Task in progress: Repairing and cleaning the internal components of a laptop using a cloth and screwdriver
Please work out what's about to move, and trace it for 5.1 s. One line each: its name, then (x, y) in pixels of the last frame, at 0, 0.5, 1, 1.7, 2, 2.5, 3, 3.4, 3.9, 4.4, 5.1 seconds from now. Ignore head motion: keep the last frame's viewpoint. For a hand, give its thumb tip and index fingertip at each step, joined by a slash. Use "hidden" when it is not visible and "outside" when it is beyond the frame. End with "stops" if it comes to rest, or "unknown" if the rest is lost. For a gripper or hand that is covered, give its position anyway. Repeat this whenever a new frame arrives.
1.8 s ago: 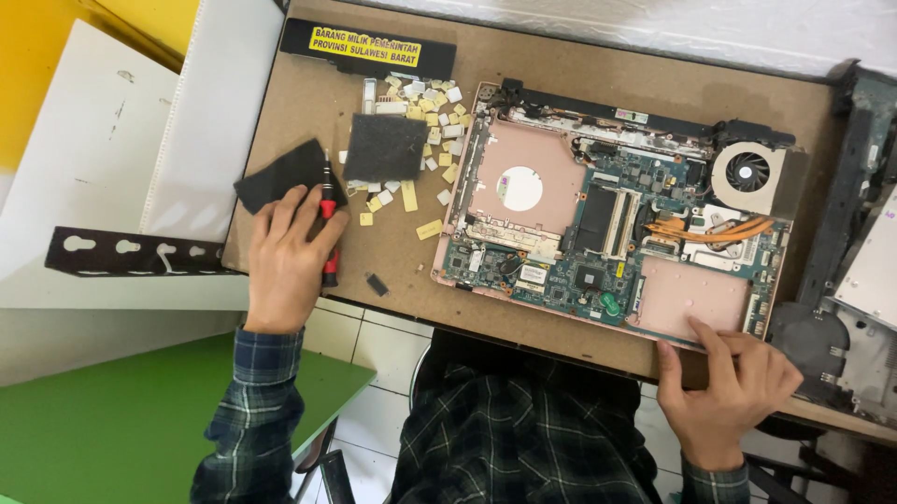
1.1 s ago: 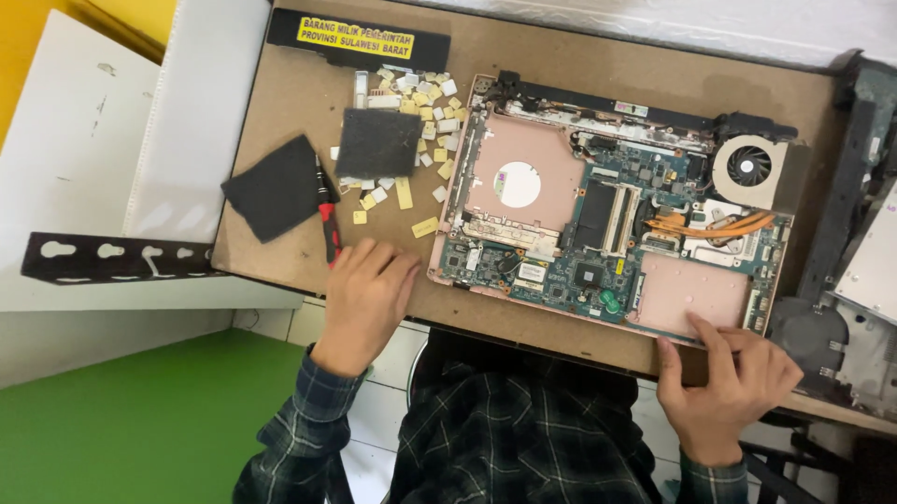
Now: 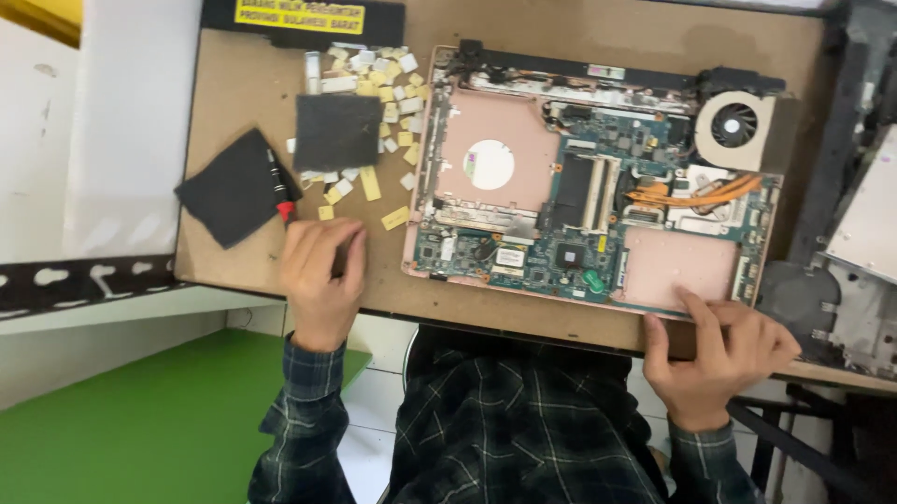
left hand: (361, 228)/(360, 227) (369, 228)/(361, 232) (366, 228)/(358, 227) (363, 228)/(360, 238) (355, 227)/(350, 230) (362, 231)/(351, 240) (351, 231)/(351, 226) (378, 210)/(379, 204) (425, 84)/(427, 84) (427, 65)/(437, 65) (426, 79)/(429, 81)
right hand: (650, 312)/(678, 288) (808, 328)/(806, 314) (832, 338)/(821, 319) (821, 336)/(813, 318) (817, 336)/(806, 318) (806, 337)/(807, 319) (808, 336)/(808, 318) (803, 335)/(803, 320) (804, 335)/(798, 316) (802, 331)/(793, 318) (794, 332)/(795, 315)

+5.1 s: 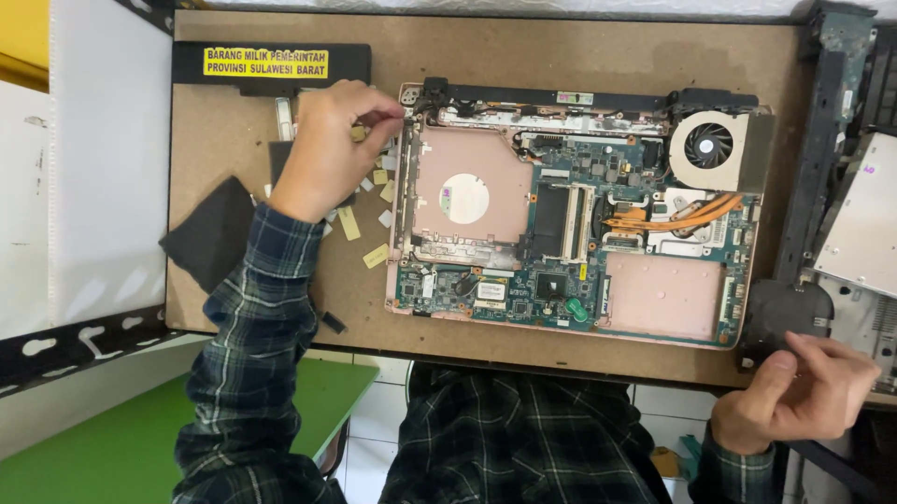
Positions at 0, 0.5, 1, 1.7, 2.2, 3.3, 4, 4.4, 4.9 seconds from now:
tiny screw: hidden hidden hidden hidden hidden hidden (371, 84) (388, 51) hidden
left hand: (399, 119)/(402, 122) (398, 122)/(405, 124) (392, 119)/(406, 127) (415, 119)/(425, 119) (416, 119)/(426, 121) (476, 110)/(484, 110) (374, 92)/(358, 81) (398, 59)/(369, 31) (441, 31)/(446, 51)

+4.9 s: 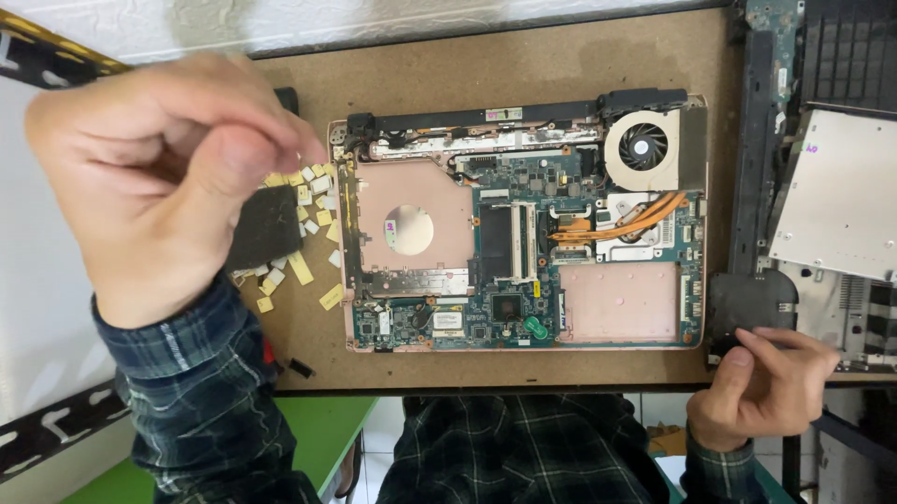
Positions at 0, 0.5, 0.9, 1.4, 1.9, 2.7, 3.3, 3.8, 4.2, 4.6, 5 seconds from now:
left hand: (258, 140)/(297, 137) (406, 264)/(378, 261) outside (416, 302)/(395, 250) (414, 353)/(400, 343) (390, 384)/(406, 378) (529, 150)/(571, 120) (595, 89)/(585, 96) (595, 102)/(592, 115) (601, 79)/(619, 98) (554, 80)/(575, 95)
right hand: (745, 346)/(736, 333) (744, 347)/(733, 334) (743, 342)/(733, 332) (740, 345)/(734, 327) (740, 347)/(735, 327) (740, 344)/(733, 326) (737, 341)/(726, 326) (706, 326)/(708, 306) (662, 300)/(696, 281) (678, 292)/(701, 270) (702, 310)/(708, 290)

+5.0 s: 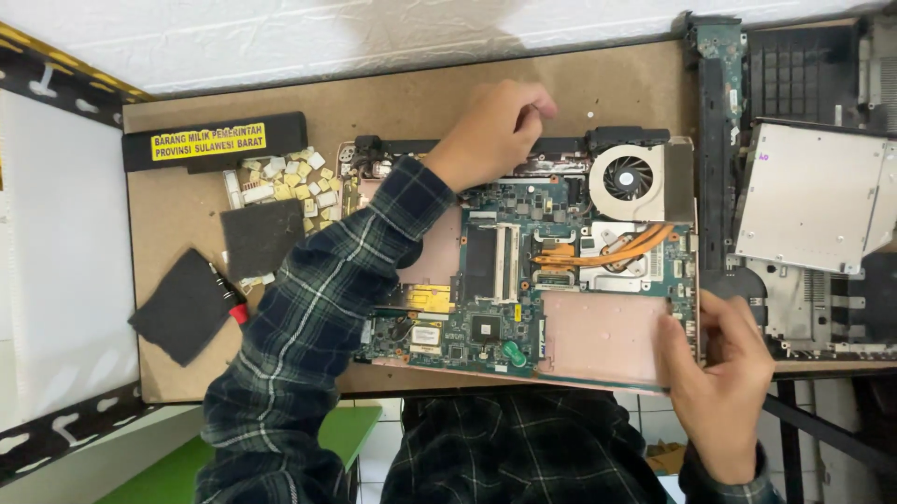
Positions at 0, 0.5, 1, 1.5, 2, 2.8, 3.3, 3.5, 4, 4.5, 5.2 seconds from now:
open pink laptop with exposed motherboard: (513, 258) (509, 254) (513, 249) (531, 239) (545, 244) stops
left hand: (533, 109)/(554, 121) (539, 82)/(566, 87) (552, 70)/(585, 70) (561, 58)/(588, 63) (578, 48)/(606, 46) (599, 38)/(630, 42) (600, 38)/(634, 36) (603, 37)/(633, 39) (600, 43)/(631, 38) (603, 42)/(643, 41) (610, 44)/(646, 44)
right hand: (672, 314)/(678, 296) (657, 301)/(675, 284) (657, 302)/(686, 255) (672, 312)/(694, 252) (679, 315)/(702, 256) (668, 308)/(698, 249) (671, 308)/(696, 250) (669, 308)/(696, 253) (670, 307)/(695, 253) (674, 311)/(701, 255) (674, 312)/(704, 257)

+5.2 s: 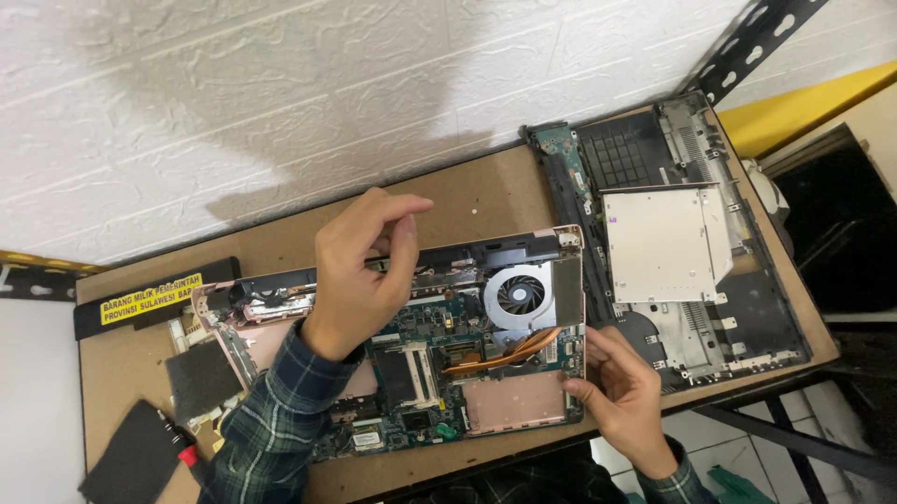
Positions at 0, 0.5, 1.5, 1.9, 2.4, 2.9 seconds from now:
open pink laptop with exposed motherboard: (416, 358) (414, 361) (413, 363) (413, 363) (414, 354) (417, 340)
left hand: (408, 215)/(432, 211) (405, 222)/(430, 219) (404, 228)/(428, 221) (403, 226)/(428, 220) (409, 211)/(431, 203) (422, 201)/(440, 191)
right hand: (566, 380)/(579, 326) (568, 380)/(580, 327) (569, 381)/(583, 327) (567, 381)/(581, 326) (568, 376)/(583, 323) (555, 366)/(561, 337)

